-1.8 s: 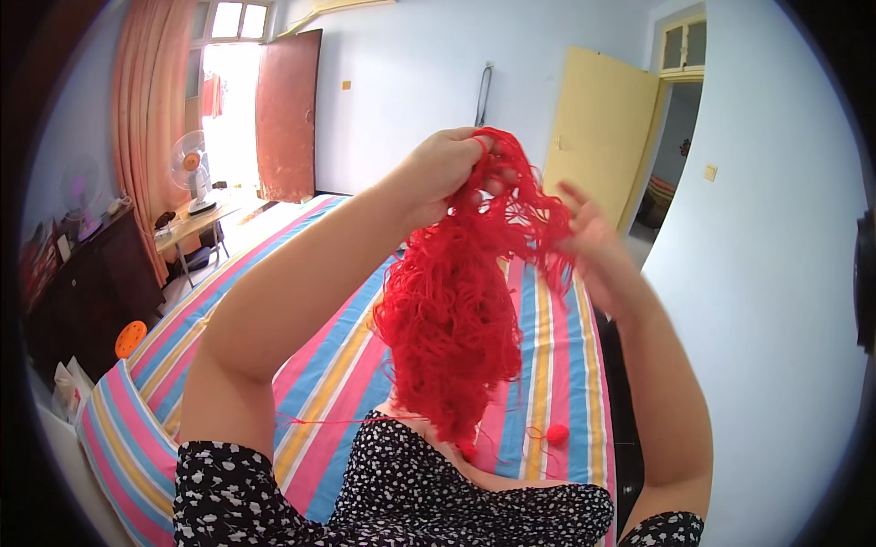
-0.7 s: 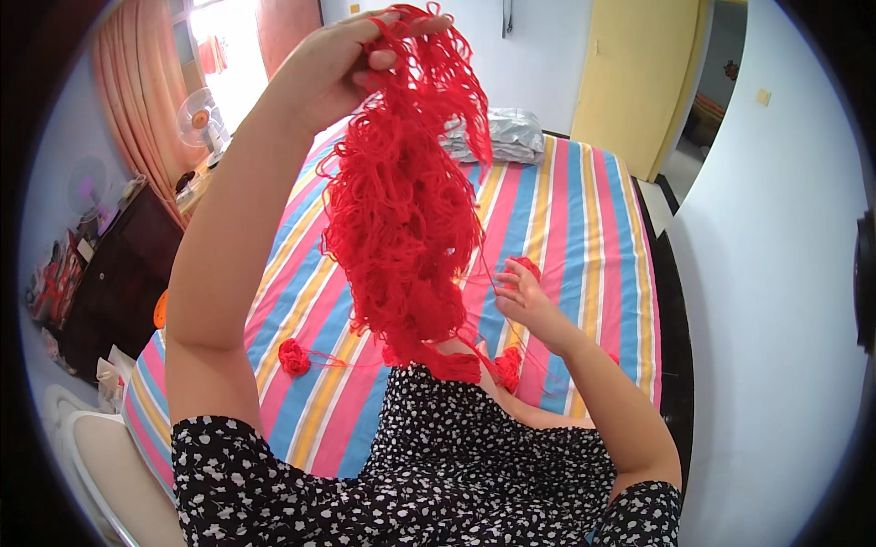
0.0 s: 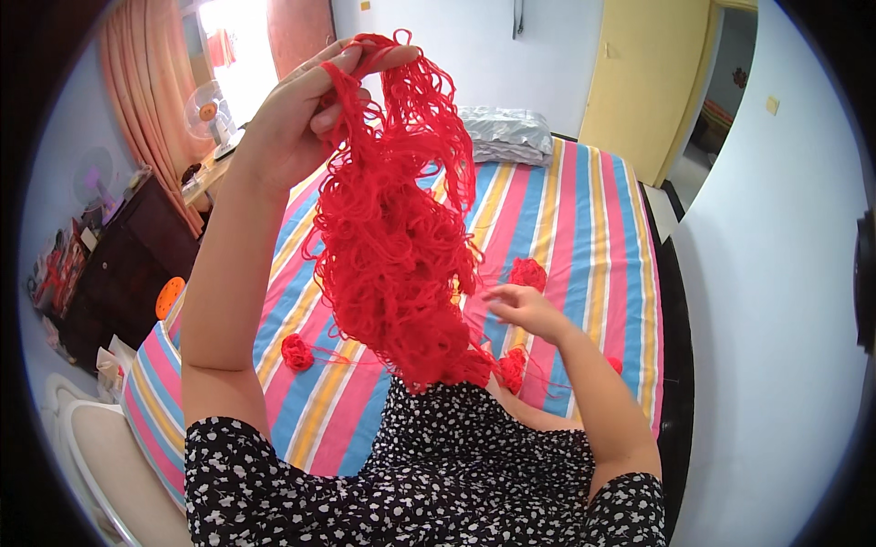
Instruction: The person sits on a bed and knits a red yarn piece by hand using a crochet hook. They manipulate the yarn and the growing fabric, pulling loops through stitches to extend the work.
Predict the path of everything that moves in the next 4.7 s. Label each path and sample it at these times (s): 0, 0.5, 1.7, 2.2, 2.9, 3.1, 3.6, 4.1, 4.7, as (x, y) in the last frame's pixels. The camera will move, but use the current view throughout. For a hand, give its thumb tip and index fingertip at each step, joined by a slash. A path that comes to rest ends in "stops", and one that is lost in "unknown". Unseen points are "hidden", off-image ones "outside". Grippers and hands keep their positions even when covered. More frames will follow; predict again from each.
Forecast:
tangled mass of red yarn: (397, 246) (419, 268) (448, 285) (476, 292) (500, 300) (505, 302) (486, 299) (484, 298) (490, 304)
left hand: (348, 47)/(380, 43) (430, 95)/(451, 93) (517, 157)/(519, 139) (547, 188)/(552, 164) (547, 216)/(556, 192) (552, 210)/(540, 219) (549, 142)/(561, 171) (521, 170)/(551, 161) (540, 183)/(549, 167)
right hand: (491, 301)/(488, 291) (745, 255)/(737, 273) (665, 240)/(659, 225) (538, 213)/(537, 200) (602, 202)/(592, 196) (618, 195)/(609, 189) (672, 180)/(655, 185) (825, 218)/(807, 203) (813, 295)/(786, 305)

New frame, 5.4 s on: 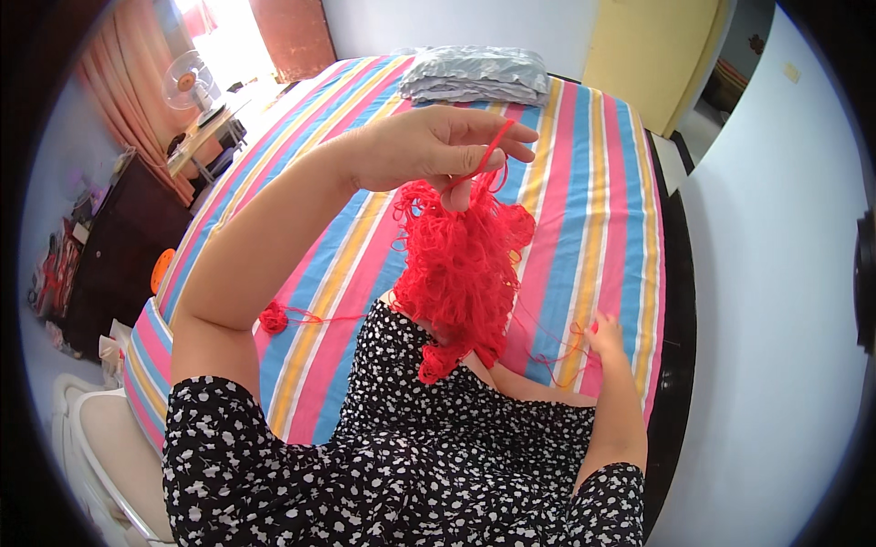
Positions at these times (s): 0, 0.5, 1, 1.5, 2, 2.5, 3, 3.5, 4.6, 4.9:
tangled mass of red yarn: (460, 271) (450, 264) (472, 284) (452, 297) (414, 259) (388, 243) (401, 261) (388, 273) (378, 255) (403, 253)
round red yarn ball: (595, 330) (564, 262) (554, 198) (551, 224) (778, 240) (758, 320) (511, 288) (479, 283) (765, 296) (778, 308)
left hand: (501, 150)/(527, 136) (515, 158)/(531, 146) (492, 202)/(509, 216) (501, 197)/(502, 199) (433, 89)/(447, 114) (397, 55)/(418, 76) (383, 61)/(407, 86) (404, 84)/(434, 113) (353, 61)/(362, 91) (333, 72)/(344, 89)
right hand: (588, 333)/(597, 312) (563, 277)/(571, 224) (528, 205)/(549, 177) (555, 221)/(552, 192) (798, 229)/(779, 214) (773, 307)/(770, 296) (507, 307)/(500, 235) (497, 303)/(483, 217) (780, 274)/(775, 272) (792, 290)/(786, 289)

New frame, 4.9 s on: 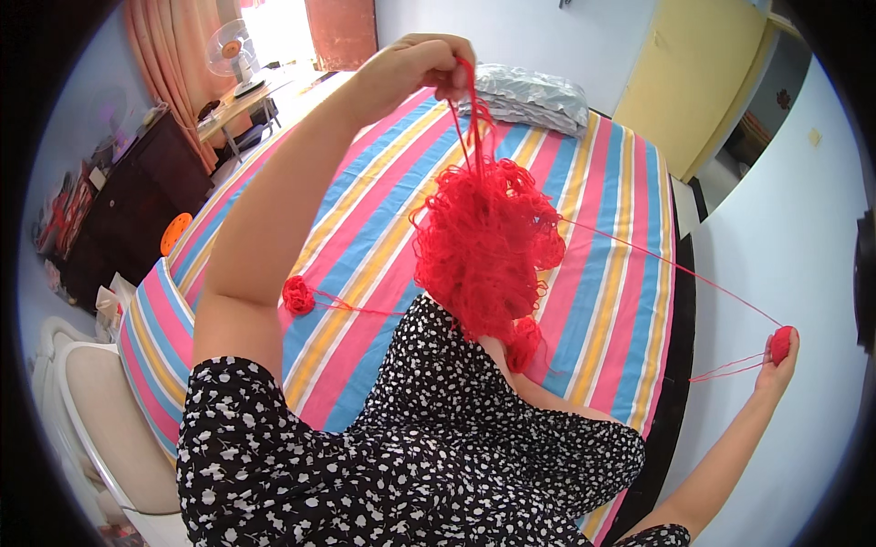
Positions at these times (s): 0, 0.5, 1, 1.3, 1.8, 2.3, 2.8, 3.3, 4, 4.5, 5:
tangled mass of red yarn: (485, 249) (475, 262) (479, 273) (492, 283) (486, 269) (488, 269) (484, 270) (480, 259) (509, 277) (514, 270) (532, 232)
round red yarn ball: (782, 345) (837, 363) (849, 352) (820, 345) (630, 353) (596, 399) stops
left hand: (448, 60)/(456, 80) (375, 191)/(381, 204) (513, 279)/(534, 269) (524, 260)/(532, 250) (548, 233)/(538, 224) (539, 231)/(551, 224) (526, 233)/(534, 227) (506, 181)/(510, 179) (553, 217)/(583, 202) (527, 211)/(564, 194) (471, 110)/(478, 106)
right hand: (795, 331)/(788, 330) (847, 361)/(847, 347) unknown

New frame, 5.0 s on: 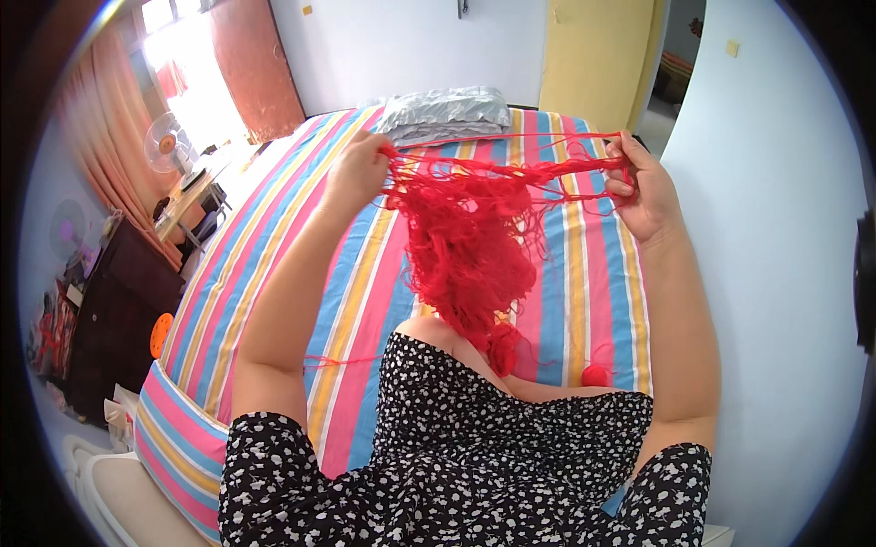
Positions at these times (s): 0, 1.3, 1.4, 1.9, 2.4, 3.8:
tangled mass of red yarn: (468, 246) (434, 282) (427, 284) (428, 265) (415, 279) (408, 292)
left hand: (381, 156)/(387, 150) (366, 175)/(388, 170) (367, 170)/(389, 163) (344, 160)/(364, 153) (324, 204)/(334, 194) (359, 312)/(357, 303)
right hand: (618, 137)/(610, 145) (613, 218)/(608, 224) (604, 233)/(600, 237) (532, 326)/(529, 322) (618, 285)/(615, 288) (806, 325)/(804, 320)

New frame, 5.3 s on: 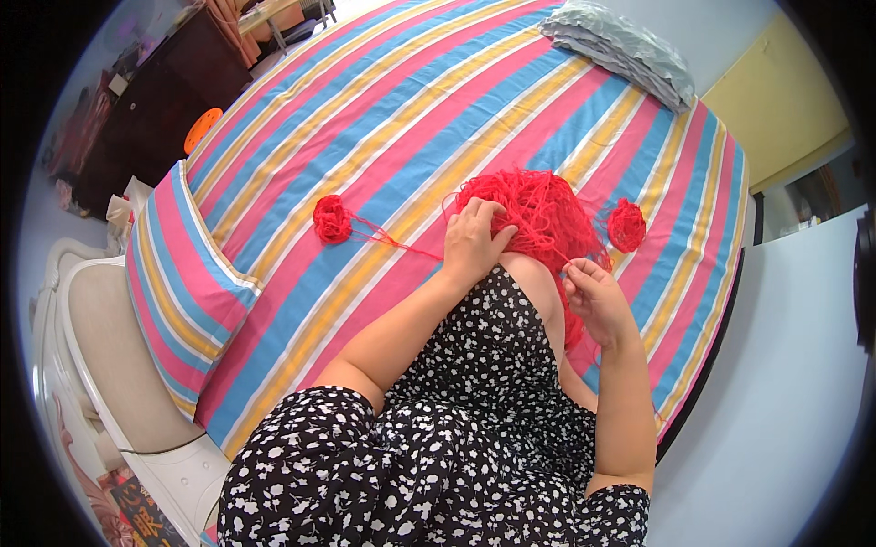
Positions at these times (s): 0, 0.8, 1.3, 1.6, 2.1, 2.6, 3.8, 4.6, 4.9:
left hand: (511, 227)/(503, 214) (478, 159)/(492, 160) (502, 228)/(499, 168) (502, 228)/(484, 165) (522, 227)/(486, 183) (505, 209)/(498, 168) (488, 212)/(489, 156) (522, 244)/(507, 181) (518, 236)/(507, 181)

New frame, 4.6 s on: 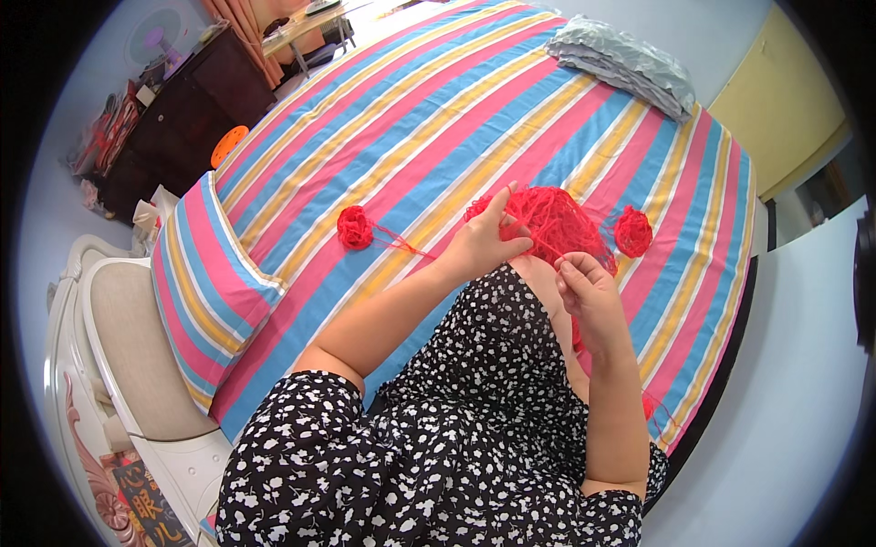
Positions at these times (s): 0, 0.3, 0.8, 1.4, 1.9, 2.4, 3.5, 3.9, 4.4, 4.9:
tangled mass of red yarn: (545, 224) (545, 225) (545, 225) (550, 232) (567, 239) (601, 260) (564, 224) (520, 233) (549, 241) (573, 259)
round red yarn ball: (647, 406) (647, 406) (647, 406) (647, 406) (647, 406) (647, 406) (560, 295) (548, 259) (590, 290) (738, 341)
left hand: (524, 243)/(510, 187) (521, 236)/(510, 187) (498, 202)/(507, 174) (505, 233)/(525, 184) (512, 267)/(560, 221) (536, 266)/(573, 222) (543, 275)/(595, 251) (537, 341)/(574, 339) (541, 316)/(561, 317) (527, 275)/(544, 278)
right hand: (566, 263)/(559, 262) (570, 266)/(563, 265) (569, 265)/(563, 266) (561, 279)/(554, 276) (543, 298)/(532, 275) (672, 382)/(680, 374) (548, 323)/(603, 227) (542, 280)/(565, 225) (586, 336)/(609, 261) (746, 345)/(736, 332)

